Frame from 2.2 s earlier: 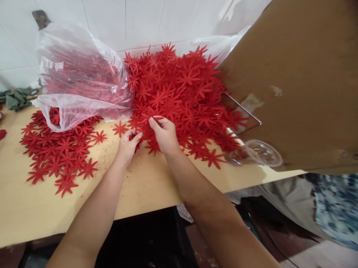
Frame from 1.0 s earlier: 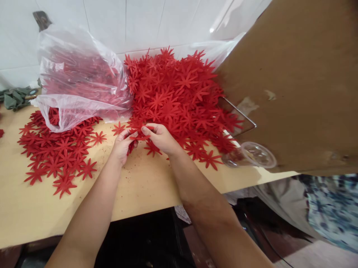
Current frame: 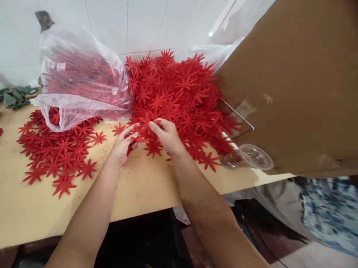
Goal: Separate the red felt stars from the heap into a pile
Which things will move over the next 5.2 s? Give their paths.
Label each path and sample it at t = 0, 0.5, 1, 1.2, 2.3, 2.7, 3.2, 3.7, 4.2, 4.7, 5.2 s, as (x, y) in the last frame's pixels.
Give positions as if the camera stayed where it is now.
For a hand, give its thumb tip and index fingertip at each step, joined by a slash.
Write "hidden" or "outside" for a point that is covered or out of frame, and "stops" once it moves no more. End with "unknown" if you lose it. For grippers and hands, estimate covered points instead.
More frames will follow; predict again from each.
bunch of red felt stars: (131, 144) (136, 141) (130, 137) (132, 138) (135, 138) (133, 136) (131, 139) (131, 138) (133, 133) (136, 134) (136, 137)
red felt star: hidden (138, 129) (172, 111) hidden hidden hidden hidden hidden hidden hidden hidden
red felt star: hidden hidden hidden hidden hidden (137, 129) (167, 117) hidden hidden hidden hidden
left hand: (141, 133)/(139, 126) (140, 133)/(137, 134) (130, 130)/(127, 131) (134, 131)/(131, 134) (136, 132)/(135, 130) (135, 132)/(133, 129) (129, 135)/(131, 128) (130, 136)/(130, 125) (134, 133)/(131, 125) (132, 129)/(134, 121) (137, 129)/(139, 130)
right hand: (149, 124)/(150, 129) (141, 132)/(141, 136) (177, 112)/(180, 106) (171, 115)/(174, 104) (189, 110)/(197, 105) (136, 134)/(135, 132) (164, 115)/(165, 118) (153, 122)/(158, 109) (132, 136)/(132, 129) (133, 131)/(135, 133) (141, 125)/(144, 137)

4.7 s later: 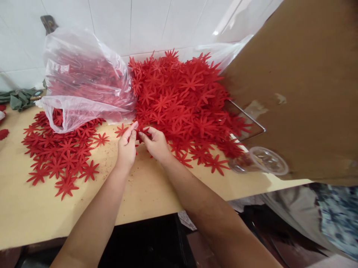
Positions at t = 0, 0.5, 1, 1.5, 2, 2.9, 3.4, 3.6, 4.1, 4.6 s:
bunch of red felt stars: (139, 136) (139, 138) (135, 135) (134, 132) (136, 135) (135, 137) (128, 132) (136, 133) (125, 143) (125, 140)
left hand: (135, 130)/(137, 122) (141, 131)/(142, 132) (133, 129)/(131, 130) (134, 132)/(132, 133) (137, 133)/(136, 131) (137, 131)/(135, 133) (128, 131)/(125, 134) (138, 133)/(135, 134) (121, 128)/(130, 129) (106, 127)/(128, 124)
right hand: (136, 133)/(138, 135) (144, 126)/(147, 139) (142, 129)/(145, 140) (193, 108)/(194, 105) (145, 128)/(146, 132) (139, 132)/(141, 138) (184, 112)/(202, 99) (155, 124)/(155, 120) (166, 118)/(166, 126) (125, 146)/(125, 132)

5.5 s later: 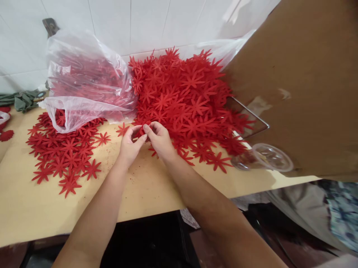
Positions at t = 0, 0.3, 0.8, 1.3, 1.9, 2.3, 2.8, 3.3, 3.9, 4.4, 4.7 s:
red felt star: hidden hidden (140, 127) (137, 126) (182, 112) hidden hidden hidden hidden hidden hidden
red felt star: hidden hidden hidden hidden hidden hidden hidden hidden (142, 126) (186, 112) (176, 114)
left hand: (146, 134)/(142, 126) (132, 129)/(135, 127) (141, 130)/(139, 130) (138, 128)/(135, 136) (137, 130)/(136, 132) (141, 130)/(138, 135) (142, 129)/(138, 137) (144, 133)/(140, 137) (144, 133)/(141, 132) (137, 133)/(135, 132) (138, 132)/(136, 134)
right hand: (144, 125)/(147, 130) (139, 129)/(143, 128) (144, 125)/(142, 131) (135, 134)/(137, 132) (177, 112)/(178, 108) (144, 128)/(144, 122) (144, 127)/(147, 129) (176, 114)/(183, 102) (144, 128)/(143, 130) (185, 109)/(187, 110) (172, 112)/(174, 115)

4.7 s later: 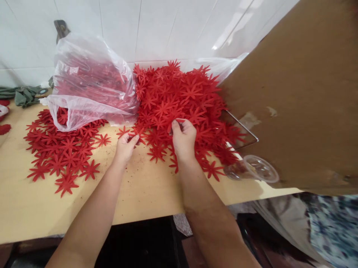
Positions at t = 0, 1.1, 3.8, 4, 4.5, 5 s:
bunch of red felt stars: (138, 136) (136, 139) hidden hidden (120, 141) hidden
red felt star: hidden hidden (91, 136) (110, 126) (119, 139) hidden
right hand: (172, 119)/(174, 122) (149, 130)/(151, 131) (94, 135)/(92, 133) (117, 126)/(113, 125) (121, 139)/(122, 135) (116, 138)/(114, 134)

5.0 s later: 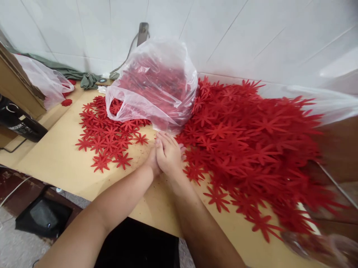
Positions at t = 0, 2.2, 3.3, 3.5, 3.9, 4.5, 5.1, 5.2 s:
bunch of red felt stars: hidden hidden (160, 145) (159, 151) (177, 155) (171, 147) (173, 150) (175, 151)
right hand: (160, 138)/(156, 133) (168, 148)/(172, 135) (161, 149)/(165, 136) (164, 146)/(160, 139) (197, 134)/(194, 132) (294, 195)/(284, 188) (344, 242)/(342, 242) (322, 215)/(310, 206)

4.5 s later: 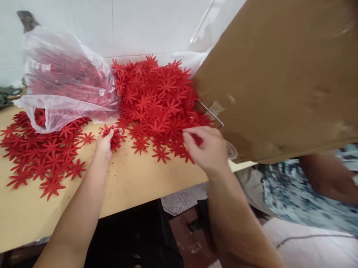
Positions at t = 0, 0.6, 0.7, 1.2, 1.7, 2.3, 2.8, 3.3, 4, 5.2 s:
bunch of red felt stars: (115, 138) (116, 140) (118, 140) (118, 140) (120, 142) (118, 141) (120, 141) (123, 143) (121, 145) (114, 137)
left hand: (114, 129)/(115, 126) (113, 130)/(119, 128) (113, 130)/(122, 129) (115, 130)/(119, 128) (123, 130)/(121, 131) (123, 131)/(119, 132) (125, 132)/(121, 133) (128, 134)/(125, 135) (129, 133)/(127, 134) (114, 129)/(112, 131)
right hand: (186, 135)/(182, 133) (212, 148)/(214, 148) (197, 141)/(194, 137) (117, 131)/(115, 127) (124, 128)/(123, 129) (154, 131)/(153, 128) (214, 149)/(221, 149) (197, 134)/(205, 136) (135, 126)/(137, 133) (138, 126)/(139, 130)

